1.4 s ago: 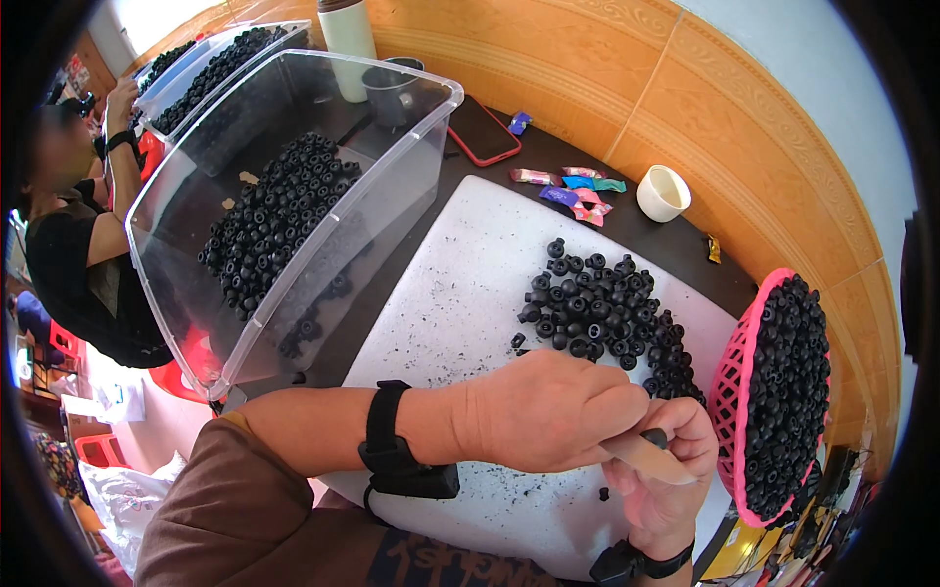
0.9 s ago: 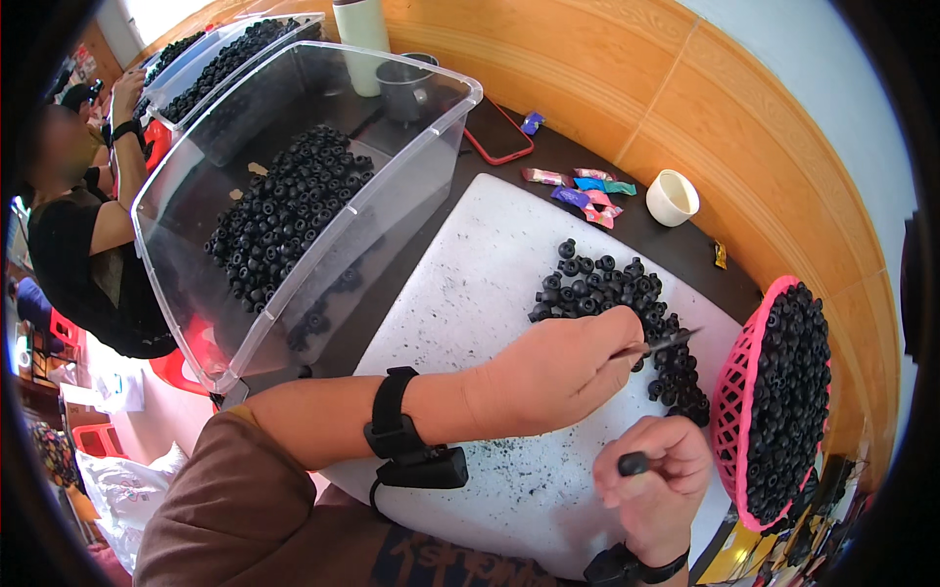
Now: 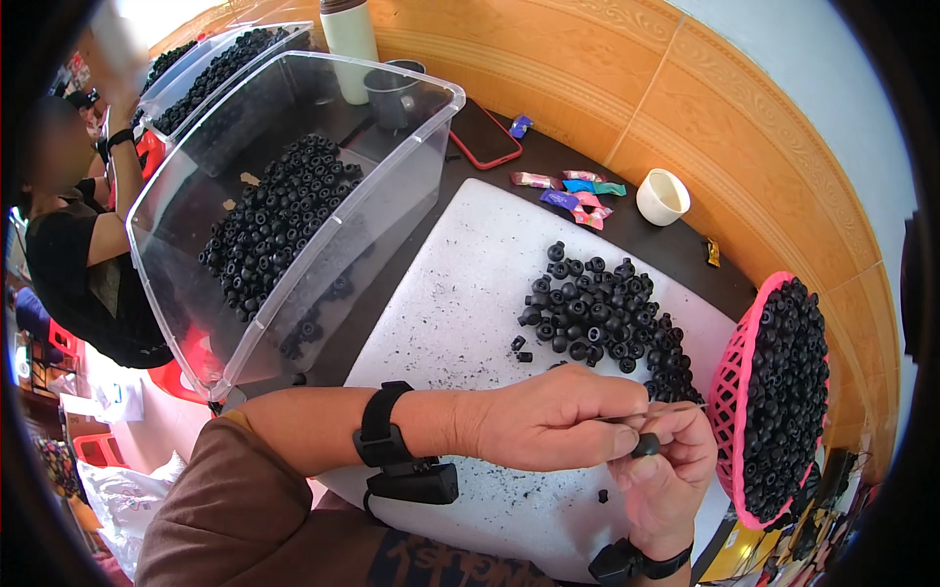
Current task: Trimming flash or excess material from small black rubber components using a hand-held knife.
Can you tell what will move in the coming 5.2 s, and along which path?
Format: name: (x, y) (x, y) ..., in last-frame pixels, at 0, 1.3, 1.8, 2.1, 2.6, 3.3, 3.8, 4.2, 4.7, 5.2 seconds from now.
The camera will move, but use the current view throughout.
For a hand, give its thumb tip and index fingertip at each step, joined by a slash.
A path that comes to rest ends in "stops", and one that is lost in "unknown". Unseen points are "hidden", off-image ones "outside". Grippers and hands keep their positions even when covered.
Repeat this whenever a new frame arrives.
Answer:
small knife with white handle: (605, 421) hidden (583, 298) (588, 289) (596, 287) (621, 359) (629, 370) (626, 369) (628, 379) (628, 385)
small black rubber component: hidden hidden hidden hidden (637, 385) (645, 407) (644, 414) (644, 418) (659, 407) (659, 406)
left hand: (626, 444)/(610, 443) (622, 322)/(612, 362) (596, 271)/(594, 322) (594, 279)/(593, 325) (602, 293)/(599, 339) (636, 399)/(620, 392) (638, 407)/(617, 399) (639, 406)/(619, 398) (636, 417)/(620, 406) (638, 422)/(623, 410)
right hand: (634, 463)/(654, 431) (304, 318)/(378, 184) (617, 385)/(625, 361) (635, 375)/(648, 351) (641, 393)/(642, 374) (643, 424)/(658, 393) (646, 428)/(658, 400) (649, 426)/(659, 406) (660, 419)/(677, 400) (661, 417)/(679, 398)

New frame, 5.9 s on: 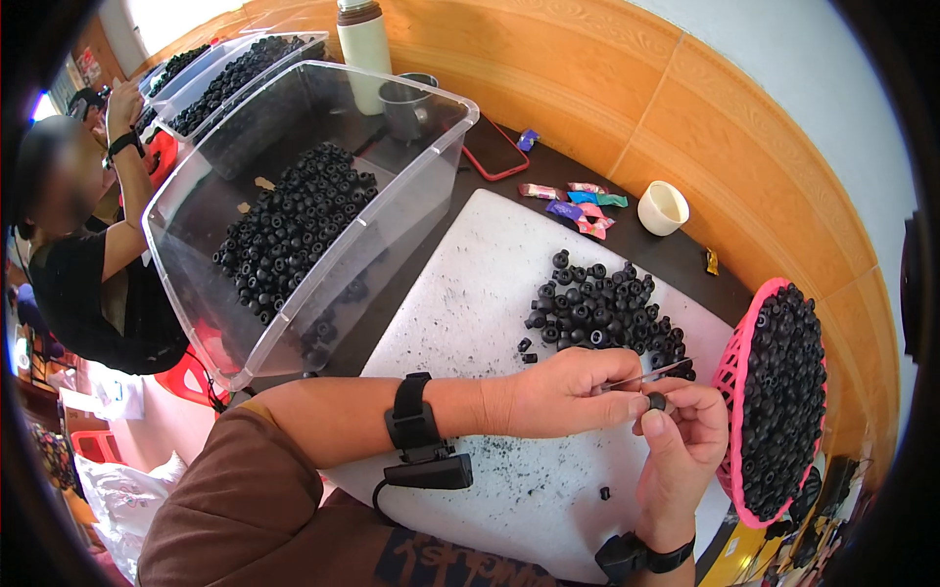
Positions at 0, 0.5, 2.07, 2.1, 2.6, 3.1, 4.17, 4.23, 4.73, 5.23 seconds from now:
small knife with white handle: (629, 380) (623, 390) (624, 430) (623, 430) (625, 436) (633, 433) (626, 412) (626, 409) (629, 402) (632, 392)
small black rubber component: (655, 402) (655, 413) (658, 427) (658, 427) (657, 433) (663, 429) (652, 443) stops
left hand: (637, 409)/(623, 403) (638, 425)/(613, 417) (613, 430)/(620, 419) (615, 430)/(620, 419) (617, 432)/(619, 417) (623, 432)/(624, 406) (642, 435)/(619, 441) (645, 431)/(619, 440) (644, 427)/(625, 442) (645, 418)/(627, 436)
right hand: (653, 413)/(675, 397) (674, 423)/(672, 406) (649, 447)/(667, 418) (648, 448)/(667, 419) (647, 456)/(666, 423) (650, 451)/(668, 422) (626, 456)/(660, 433) stops

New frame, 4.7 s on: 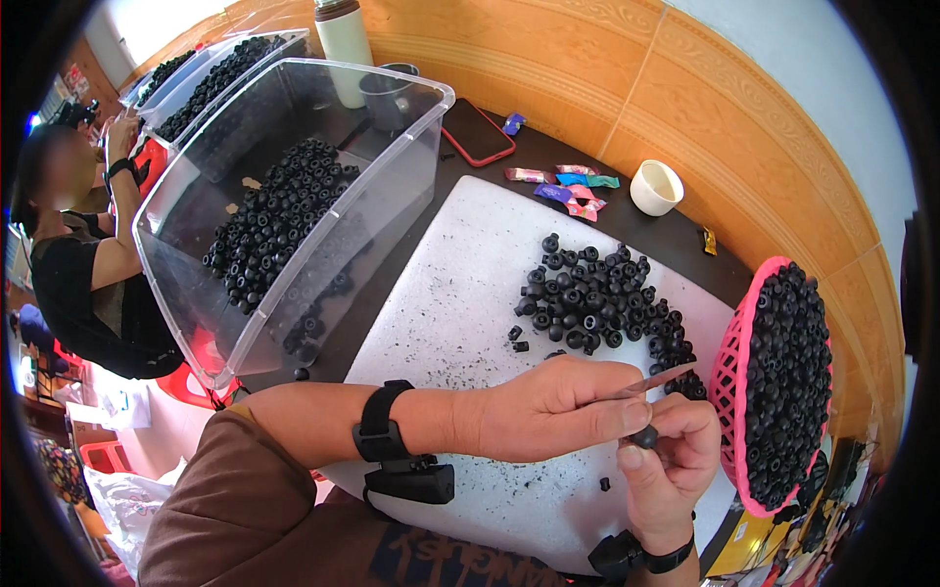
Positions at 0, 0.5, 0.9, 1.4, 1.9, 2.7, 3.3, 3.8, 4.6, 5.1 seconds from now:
small knife with white handle: (623, 392) (626, 380) (627, 374) (634, 332) (608, 306) (562, 263) (594, 349) (601, 358) (625, 420) (624, 428)
small black rubber component: (643, 436) (647, 435) (646, 433) (587, 430) hidden hidden hidden hidden hidden hidden
small black rubber component: hidden hidden hidden hidden hidden (615, 335) (638, 389) (629, 408) (660, 416) (658, 421)
left hand: (638, 418)/(620, 433) (640, 408)/(623, 428) (636, 395)/(616, 405) (642, 355)/(636, 359) (616, 321)/(623, 319) (588, 282)/(583, 295) (623, 376)/(613, 373) (622, 377)/(617, 383) (617, 419)/(616, 404) (618, 422)/(615, 406)
right hand: (617, 452)/(655, 425) (622, 453)/(660, 426) (621, 451)/(657, 423) (583, 443)/(605, 420) (316, 372)/(318, 246) (615, 350)/(627, 327) (621, 409)/(644, 378) (606, 431)/(637, 398) (663, 433)/(670, 405) (653, 442)/(670, 415)

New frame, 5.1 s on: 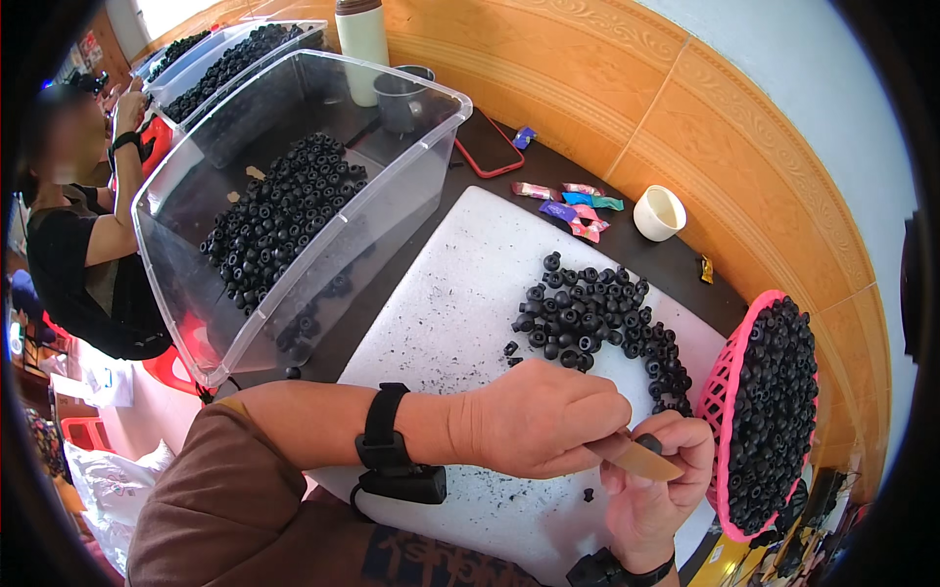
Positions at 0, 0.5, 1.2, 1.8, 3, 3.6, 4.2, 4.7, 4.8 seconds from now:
small knife with white handle: (614, 449) (614, 451) (619, 425) (610, 354) (616, 428) (615, 446) (606, 359) (615, 321) (619, 315)
small black rubber component: (648, 445) (648, 446) (645, 423) (653, 447) (647, 442) (645, 442) (625, 476) (603, 420) (605, 399)
left hand: (608, 443)/(607, 428) (608, 445)/(604, 429) (610, 433)/(604, 411) (618, 379)/(591, 384) (608, 435)/(607, 426) (604, 441)/(605, 421) (615, 370)/(599, 368) (617, 343)/(608, 352) (624, 340)/(617, 348)
right hand: (642, 465)/(659, 440) (644, 463)/(654, 444) (638, 439)/(650, 423) (650, 460)/(660, 440) (634, 464)/(653, 432) (642, 460)/(652, 434) (612, 489)/(632, 460) (595, 438)/(618, 412) (592, 415)/(613, 384)

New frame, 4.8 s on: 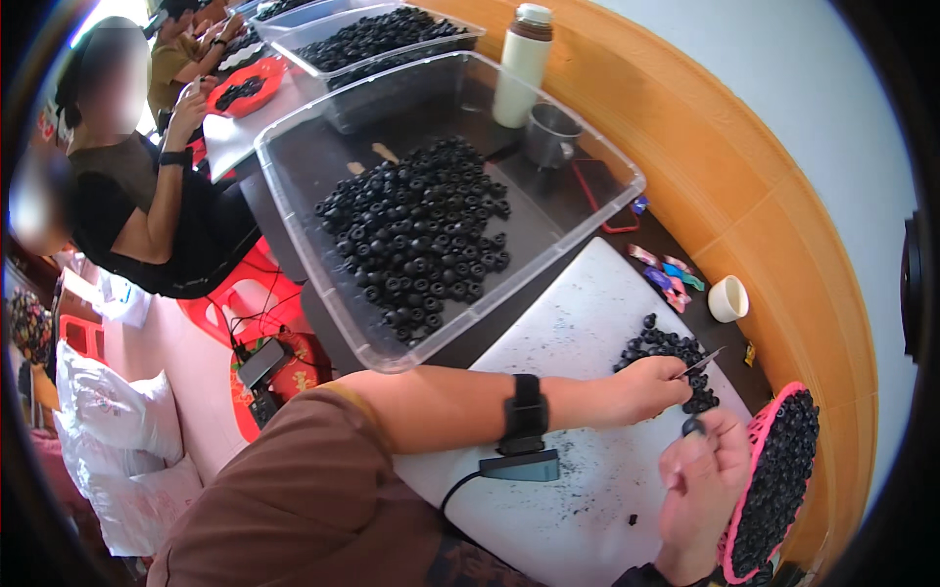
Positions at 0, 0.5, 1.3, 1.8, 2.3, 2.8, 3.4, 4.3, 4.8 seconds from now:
small knife with white handle: (686, 371) (681, 361) (672, 340) (635, 401) (651, 472) (651, 474) (654, 444) (659, 447) (653, 475)
small black rubber component: hidden hidden hidden (681, 446) (679, 464) (679, 468) (640, 538) (675, 477) (674, 473)
left hand: (686, 392)/(678, 397) (683, 393)/(689, 384) (688, 359)/(684, 362) (655, 411)/(652, 409) (643, 467)/(654, 448) (645, 473)/(658, 450) (636, 453)/(651, 435) (675, 471)/(655, 481) (644, 477)/(654, 462)
right hand: (685, 438)/(697, 419) (642, 400)/(667, 333) (642, 409)/(654, 401) (674, 456)/(681, 433) (669, 477)/(684, 455) (674, 479)/(683, 462) (641, 520)/(656, 506) (665, 491)/(674, 470) (668, 488)/(677, 468)

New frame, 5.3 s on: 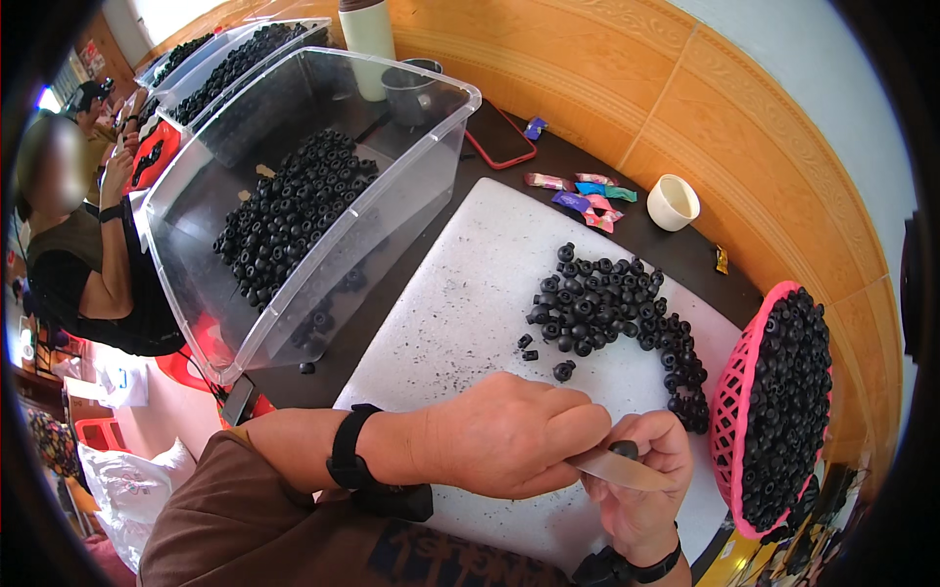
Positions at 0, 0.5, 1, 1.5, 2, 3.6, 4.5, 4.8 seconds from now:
small knife with white handle: (593, 461) (590, 472) (579, 382) (589, 411) (586, 454) (586, 408) (588, 426) (600, 386)
small black rubber component: (623, 451) (618, 463) (625, 449) (607, 452) (618, 448) (618, 451) (611, 457) (607, 441)
left hand: (580, 459)/(588, 436) (580, 462)/(586, 439) (576, 393)/(581, 398) (603, 437)/(587, 456) (574, 450)/(583, 434) (598, 426)/(580, 442) (595, 447)/(591, 462) (599, 412)/(586, 439)
right hand: (619, 468)/(626, 439) (617, 480)/(619, 450) (616, 467)/(635, 438) (591, 472)/(618, 439) (614, 469)/(616, 440) (611, 470)/(628, 442) (590, 473)/(622, 444) (590, 462)/(622, 435)

